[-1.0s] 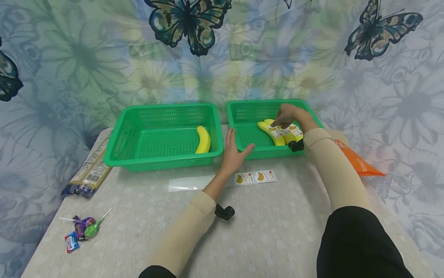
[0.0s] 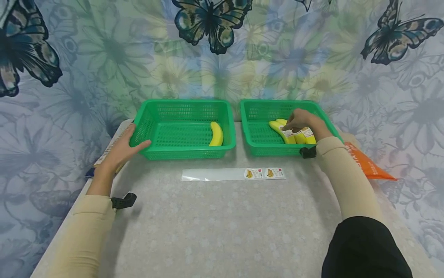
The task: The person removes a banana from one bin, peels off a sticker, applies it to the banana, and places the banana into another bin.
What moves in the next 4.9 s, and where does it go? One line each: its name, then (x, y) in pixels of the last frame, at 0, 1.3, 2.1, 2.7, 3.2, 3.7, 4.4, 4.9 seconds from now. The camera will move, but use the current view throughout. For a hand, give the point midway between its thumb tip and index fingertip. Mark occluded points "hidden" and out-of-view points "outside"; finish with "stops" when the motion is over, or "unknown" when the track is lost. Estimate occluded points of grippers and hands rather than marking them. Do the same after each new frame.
yellow banana: (218, 134) (218, 134) (212, 137) (208, 127) (222, 126) (247, 154) (254, 208) (254, 213)
right hand: (279, 128) (204, 126) (203, 130) (200, 118) (215, 115) (237, 143) (244, 194) (244, 197)

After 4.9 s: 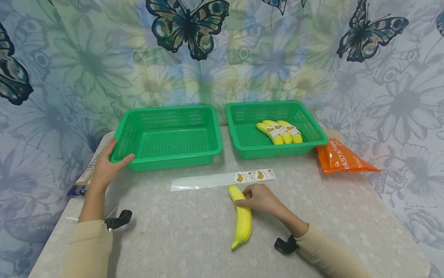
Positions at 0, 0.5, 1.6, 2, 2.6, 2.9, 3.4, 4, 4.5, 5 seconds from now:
left hand: (117, 146) (114, 147) (223, 193) (224, 196) stops
right hand: (233, 201) (233, 200) (234, 199) (234, 199) (239, 187) (235, 177) (231, 177) (233, 175) (238, 176) (247, 169)

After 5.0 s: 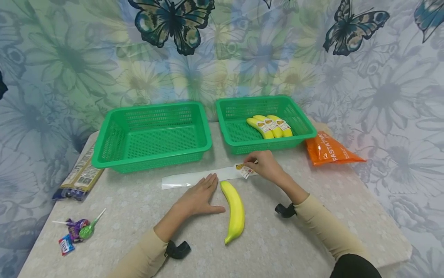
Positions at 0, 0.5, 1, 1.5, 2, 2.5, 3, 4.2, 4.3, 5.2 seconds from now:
white sticker with banana picture: (243, 170) (245, 173) (246, 178) (245, 181) (236, 198) (235, 202) stops
left hand: (215, 193) (215, 191) (222, 197) (222, 201) stops
right hand: (238, 164) (240, 166) (243, 170) (242, 174) (233, 188) (231, 193) (232, 195) (234, 197) stops

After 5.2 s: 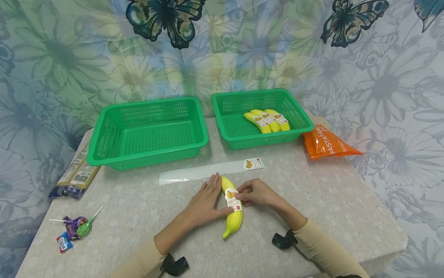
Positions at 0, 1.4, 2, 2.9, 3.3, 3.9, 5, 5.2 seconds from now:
yellow banana: (235, 207) (236, 209) (238, 209) (237, 210) (238, 207) (257, 182) (251, 120) (250, 125)
white sticker with banana picture: (233, 199) (234, 201) (235, 202) (235, 202) (236, 201) (254, 175) (249, 116) (248, 122)
left hand: (221, 192) (221, 186) (222, 186) (226, 127) stops
right hand: (230, 195) (230, 195) (230, 195) (230, 197) (230, 194) (247, 167) (241, 113) (241, 119)

